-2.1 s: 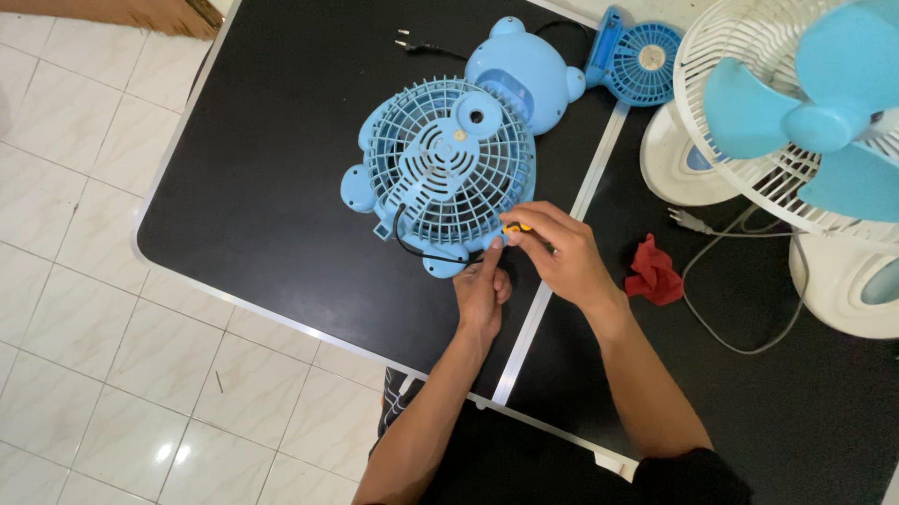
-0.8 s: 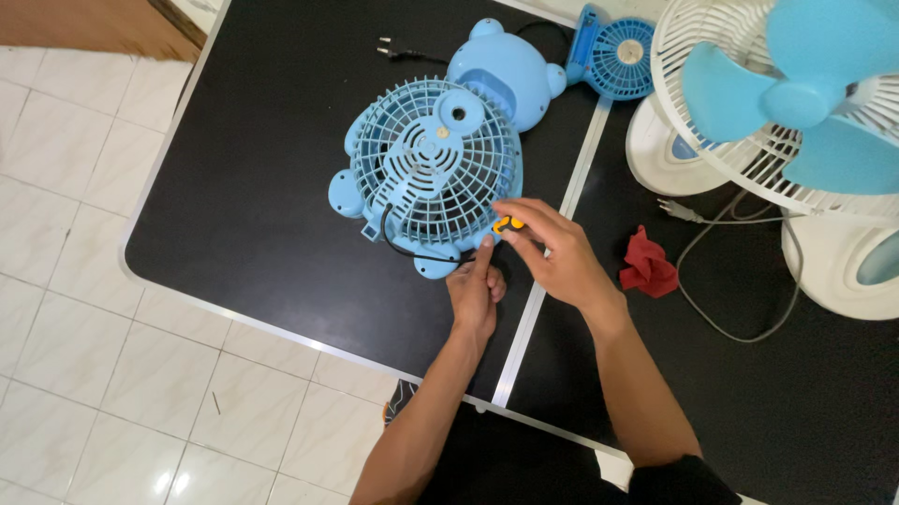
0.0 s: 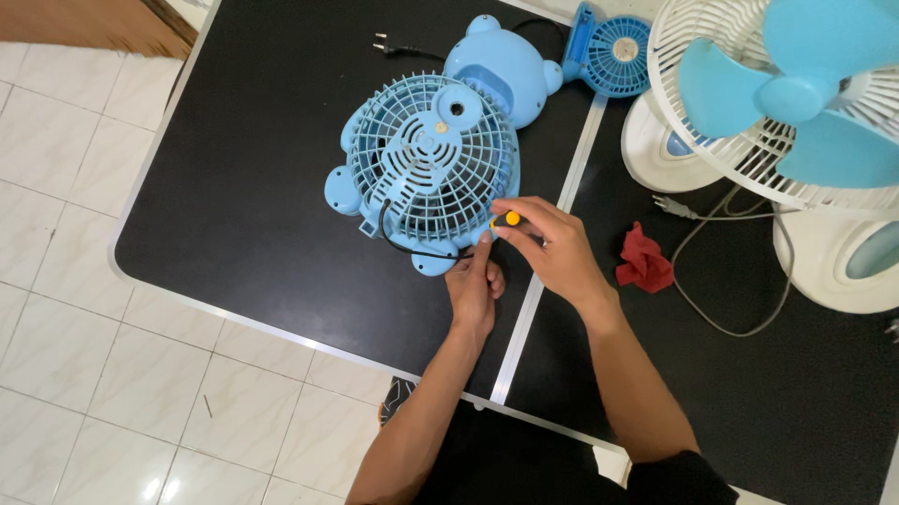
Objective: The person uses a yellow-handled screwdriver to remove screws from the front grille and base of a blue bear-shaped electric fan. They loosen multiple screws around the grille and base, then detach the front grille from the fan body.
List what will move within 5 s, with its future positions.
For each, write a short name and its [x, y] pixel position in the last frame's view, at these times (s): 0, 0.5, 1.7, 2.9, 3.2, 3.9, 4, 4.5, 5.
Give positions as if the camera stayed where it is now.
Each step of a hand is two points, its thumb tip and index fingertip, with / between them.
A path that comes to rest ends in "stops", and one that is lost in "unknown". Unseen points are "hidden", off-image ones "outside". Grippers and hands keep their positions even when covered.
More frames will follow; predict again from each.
blue bear-shaped fan: [435, 153] [436, 150] [440, 165] [453, 179] stops
yellow-handled screwdriver: [504, 220] [548, 214] [568, 137] [565, 177] [576, 184] [580, 200] [580, 210] [574, 241] [601, 261]
left hand: [485, 235]/[492, 253] [477, 234]/[486, 257] [480, 292]/[454, 262] [484, 264]/[447, 239] [482, 265]/[448, 242] [465, 245]/[423, 221] [462, 243]/[420, 221] [455, 241]/[413, 221] [492, 282]/[484, 279]
right hand: [499, 232]/[493, 201] [547, 182]/[542, 174] [543, 115]/[567, 105] [532, 162]/[583, 140] [545, 175]/[610, 146] [549, 185]/[579, 174] [551, 192]/[581, 183] [551, 225]/[586, 209] [607, 229]/[619, 199]

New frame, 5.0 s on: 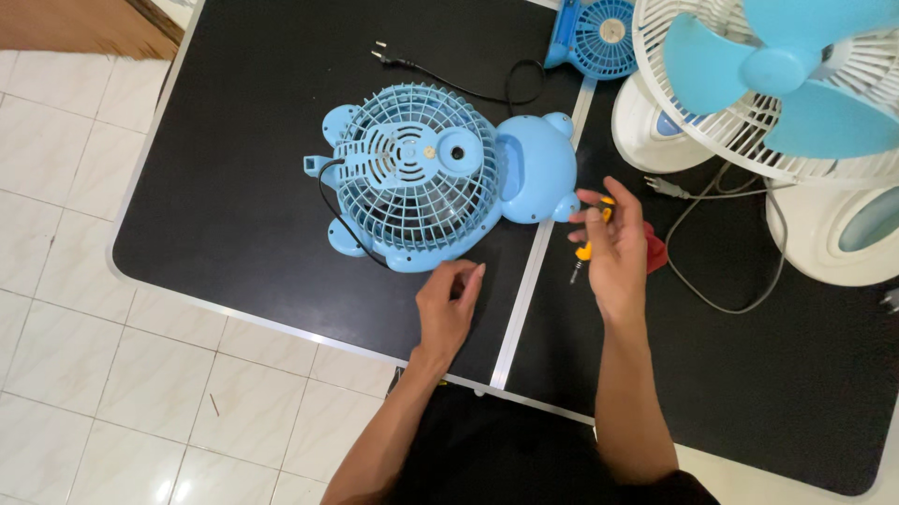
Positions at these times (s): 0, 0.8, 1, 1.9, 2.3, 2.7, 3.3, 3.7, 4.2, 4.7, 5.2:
yellow-handled screwdriver: [589, 244] [504, 215] [501, 216] [494, 217] [492, 223] [487, 220] [494, 220] stops
left hand: [481, 271]/[474, 268] [464, 248]/[483, 257] [465, 248]/[484, 258] [466, 251]/[487, 259] [477, 276]/[475, 269] [465, 255]/[459, 237] [469, 255]/[463, 226] stops
right hand: [592, 212]/[604, 181] [504, 219]/[510, 192] [499, 219]/[505, 192] [488, 225]/[489, 197] [488, 227]/[479, 209] stops

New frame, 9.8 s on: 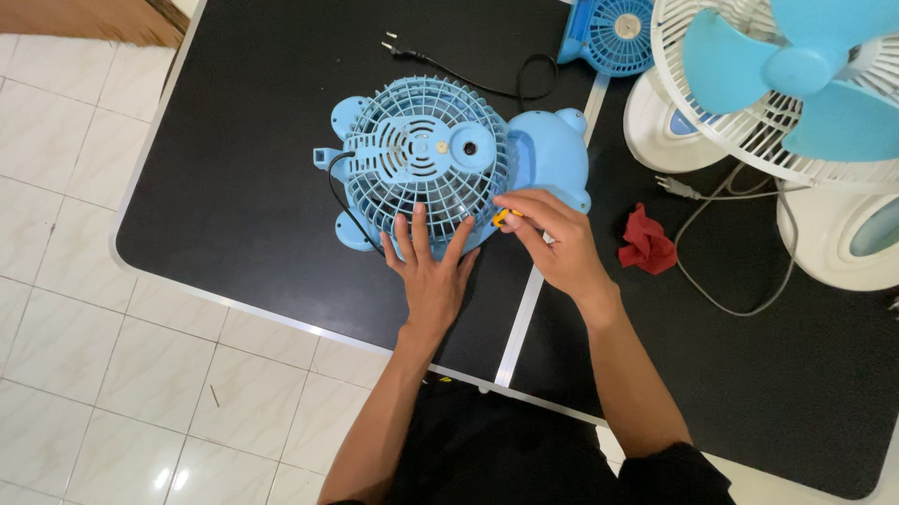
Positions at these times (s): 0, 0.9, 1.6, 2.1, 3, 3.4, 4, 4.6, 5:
left hand: [476, 248]/[471, 216] [481, 232]/[488, 223] [476, 232]/[479, 225] [479, 233]/[483, 226] [483, 234]/[486, 230] [479, 236]/[490, 232] [475, 237]/[490, 240] [466, 245]/[478, 242] [493, 269]/[482, 260]

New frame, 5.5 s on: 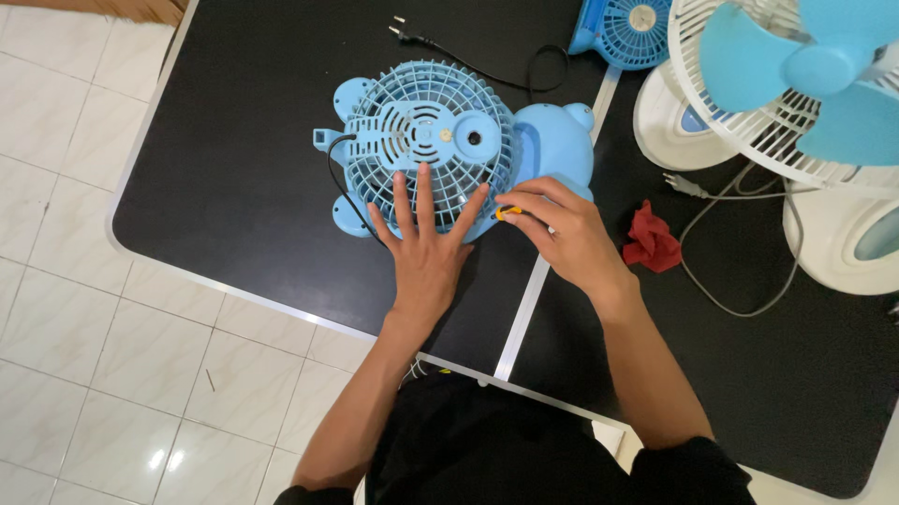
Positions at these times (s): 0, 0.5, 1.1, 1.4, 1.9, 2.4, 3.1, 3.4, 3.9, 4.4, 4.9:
left hand: [470, 244]/[485, 190] [433, 233]/[490, 191] stops

